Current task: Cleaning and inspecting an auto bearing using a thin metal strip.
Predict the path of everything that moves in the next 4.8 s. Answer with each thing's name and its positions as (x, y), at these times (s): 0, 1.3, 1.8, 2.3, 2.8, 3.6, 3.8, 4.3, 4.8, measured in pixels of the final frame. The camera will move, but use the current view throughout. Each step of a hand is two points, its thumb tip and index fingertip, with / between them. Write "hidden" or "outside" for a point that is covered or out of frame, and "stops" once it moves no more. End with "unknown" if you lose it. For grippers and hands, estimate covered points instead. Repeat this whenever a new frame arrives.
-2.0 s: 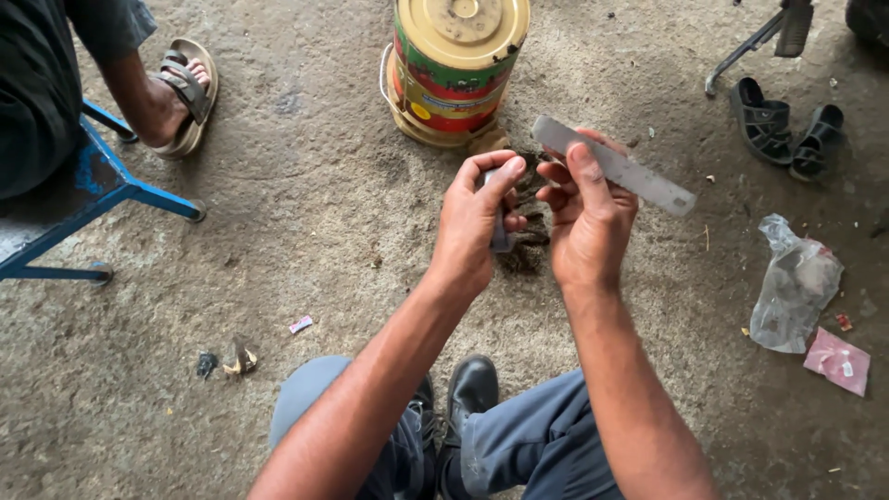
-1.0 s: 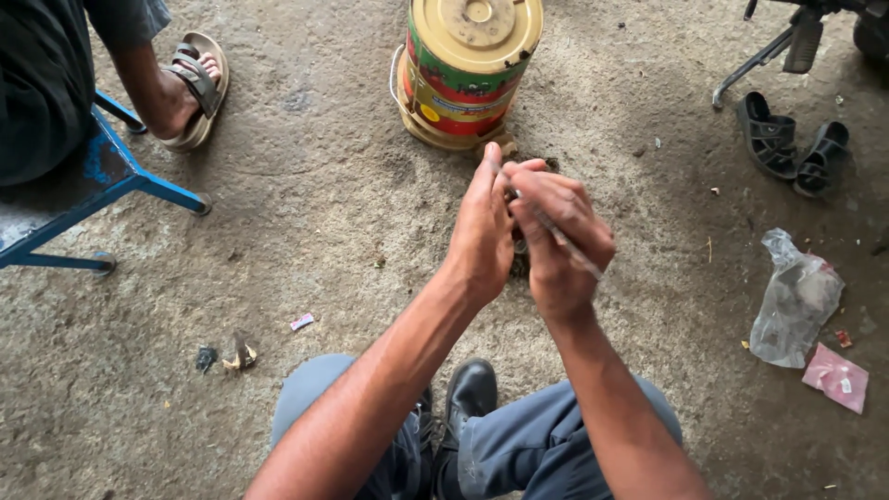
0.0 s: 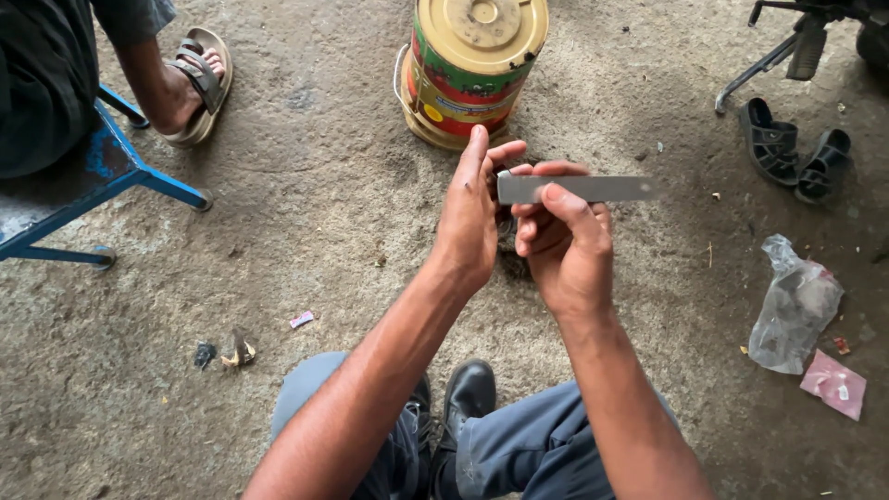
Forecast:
round steel bearing: (501, 197) (505, 205) (477, 191) (491, 206) (519, 163) (555, 187) (580, 266) (575, 306) (502, 379)
thin serrated metal strip: (576, 189) (621, 166) (575, 154) (595, 156) (629, 160) (651, 221) (658, 239) (677, 292) outside
dirty dark rag: (513, 247) (513, 247) (513, 247) (535, 211) (579, 192) (557, 301) (572, 288) (542, 400) hidden
left hand: (468, 130)/(522, 144) (455, 143)/(498, 158) (467, 128)/(496, 134) (483, 149)/(507, 159) (554, 161)/(544, 137) (591, 193)/(569, 151) (578, 216)/(587, 196) (558, 305)/(563, 257) (417, 341)/(517, 331)
right hand: (556, 190)/(546, 169) (602, 147)/(582, 155) (560, 170)/(547, 174) (500, 239)/(501, 241) (595, 157)/(577, 150) (673, 182)/(669, 181) (639, 235)/(660, 198) (652, 280)/(618, 240) outside/(642, 435)

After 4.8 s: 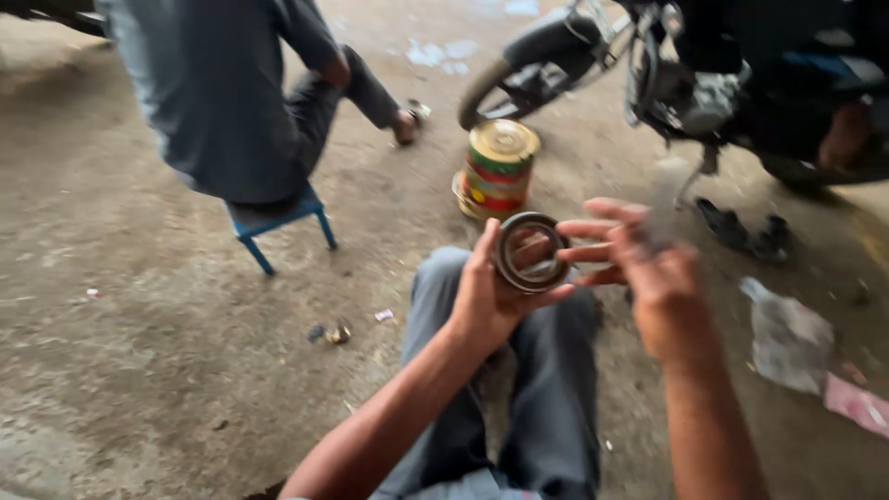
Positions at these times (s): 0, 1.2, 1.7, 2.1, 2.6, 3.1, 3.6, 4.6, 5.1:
round steel bearing: (532, 253) (589, 207) (566, 266) (569, 273) (565, 275) stops
thin serrated metal strip: (658, 222) (794, 294) (696, 299) (681, 324) (689, 326) (682, 323) (667, 332) (653, 328) (649, 327)
left hand: (489, 222)/(539, 227) (545, 182)/(596, 176) (524, 239)/(576, 245) (527, 241)/(580, 251) (520, 246)/(577, 254) stops
right hand: (622, 226)/(589, 209) (790, 289)/(737, 245) (701, 288)/(676, 276) (654, 310)/(655, 301) (657, 311)/(662, 300) (659, 310)/(667, 293) (643, 314)/(655, 302) (632, 313)/(638, 305) (630, 310)/(633, 304)

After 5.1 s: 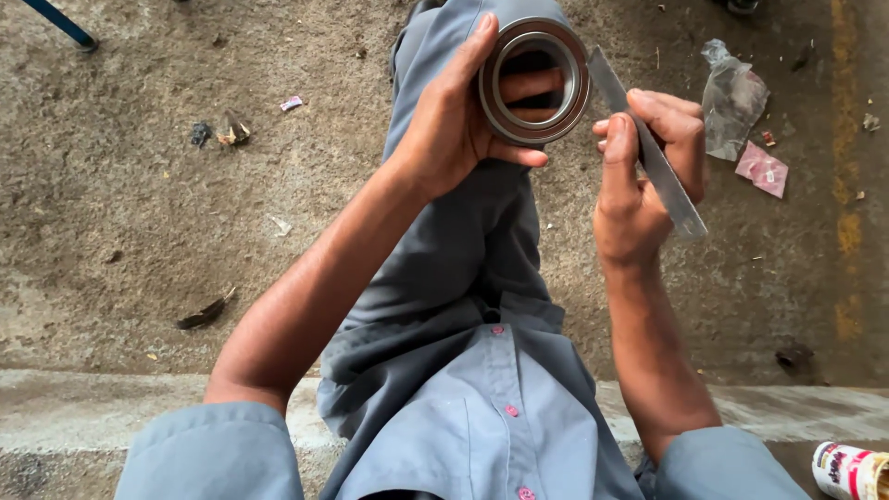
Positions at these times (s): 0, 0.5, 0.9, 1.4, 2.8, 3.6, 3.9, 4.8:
round steel bearing: (533, 82) (536, 81) (535, 83) (537, 84) (531, 91) (535, 99) (536, 97) outside
thin serrated metal strip: (646, 143) (647, 126) (652, 126) (653, 114) (643, 34) (652, 6) (675, 41) (575, 165)
left hand: (477, 23)/(547, 39) (478, 20)/(550, 37) (478, 25)/(549, 41) (482, 25)/(550, 40) (462, 2)/(554, 44) (467, 16)/(558, 50) (475, 18)/(562, 59) outside
right hand: (623, 121)/(631, 111) (619, 106)/(627, 95) (624, 106)/(633, 96) (623, 92)/(630, 84) (601, 42)/(606, 23) (615, 30)/(616, 13) (674, 41)/(665, 18) (577, 160)/(571, 138)

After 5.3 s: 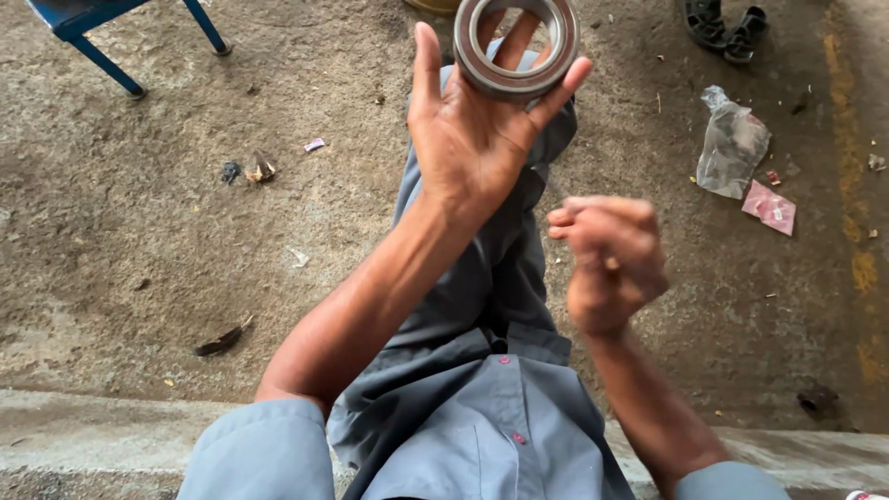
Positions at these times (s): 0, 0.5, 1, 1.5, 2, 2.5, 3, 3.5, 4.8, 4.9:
round steel bearing: (515, 40) (524, 51) (546, 143) (537, 148) (538, 150) (539, 150) (538, 151) (538, 152) (557, 58) (555, 57)
thin serrated metal strip: (600, 250) (610, 246) (695, 166) (681, 171) (656, 187) (646, 171) (646, 148) (633, 118) (548, 251) (540, 253)
left hand: (413, 38)/outside (440, 36)/(520, 10) (494, 92)/(562, 127) (501, 85)/(554, 133) (500, 86)/(553, 133) (501, 87)/(552, 133) (500, 86)/(552, 134) (490, 72)/(561, 132) (478, 40)/(563, 49) (475, 39)/(562, 49)
right hand: (586, 225)/(587, 212) (575, 245)/(582, 231) (678, 155)/(687, 137) (650, 154)/(665, 141) (627, 170)/(634, 155) (618, 152)/(622, 141) (615, 133)/(621, 122) (596, 117)/(609, 98) (523, 227)/(518, 220) (517, 228)/(512, 220)

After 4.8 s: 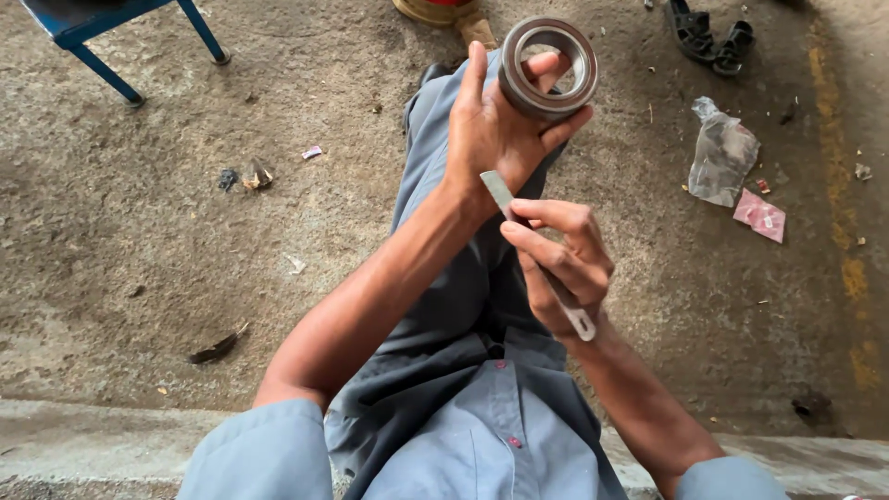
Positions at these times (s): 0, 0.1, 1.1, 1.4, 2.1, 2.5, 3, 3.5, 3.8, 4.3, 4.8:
round steel bearing: (547, 68) (545, 67) (538, 68) (565, 99) (516, 130) (521, 131) (526, 132) (530, 135) (529, 140) (536, 158) (535, 166)
thin serrated metal strip: (539, 256) (531, 257) (549, 252) (674, 205) (671, 186) (674, 188) (664, 189) (653, 179) (652, 168) (644, 141) (623, 117)
left hand: (471, 50)/(553, 60) (468, 50)/(552, 60) (465, 56)/(545, 60) (503, 81)/(570, 85) (462, 70)/(572, 90) (465, 69)/(575, 103) (471, 77)/(565, 113) (475, 79)/(564, 121) (484, 78)/(569, 130) (508, 89)/(586, 151) (520, 92)/(576, 171)
right hand: (515, 232)/(510, 225) (509, 233)/(504, 225) (542, 256)/(545, 246) (684, 189)/(668, 182) (661, 178)/(658, 166) (645, 178)/(661, 165) (631, 171)/(647, 165) (620, 158)/(633, 155) (621, 152)/(632, 145) (622, 132)/(629, 126) (599, 123)/(598, 112)

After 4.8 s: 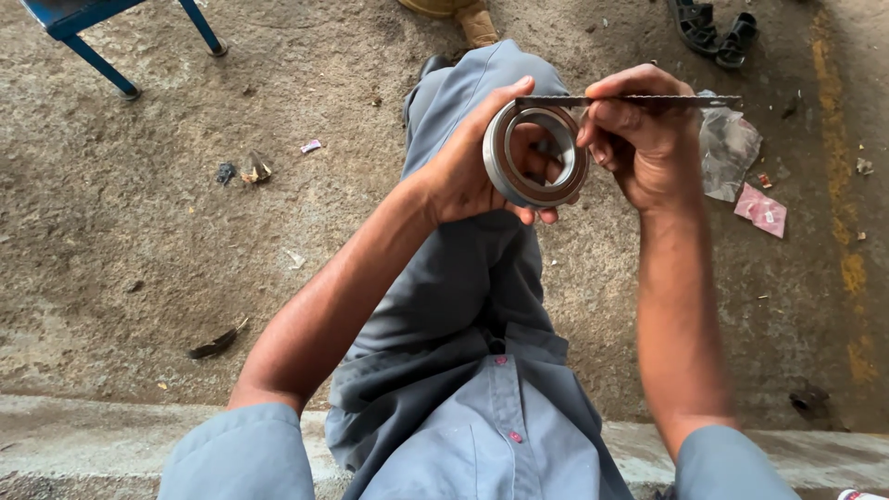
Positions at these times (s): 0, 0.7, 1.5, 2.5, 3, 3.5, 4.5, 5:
round steel bearing: (536, 153) (536, 134) (536, 135) (528, 117) (532, 117) (534, 118) (533, 122) (532, 129)
thin serrated metal strip: (628, 101) (705, 141) (692, 174) (702, 171) (690, 174) (673, 172) (669, 150) (662, 136)
left hand: (521, 75)/(578, 158) (497, 68)/(580, 128) (495, 68)/(579, 129) (469, 69)/(569, 103) (465, 71)/(566, 103) (468, 71)/(566, 99) (474, 69)/(572, 86) (481, 68)/(579, 113)
right hand: (603, 108)/(602, 96) (665, 114)/(669, 120) (650, 126)/(656, 147) (664, 168)/(686, 143) (635, 162)/(655, 140) (622, 159)/(643, 139) (634, 144)/(650, 126) (641, 130)/(645, 115)

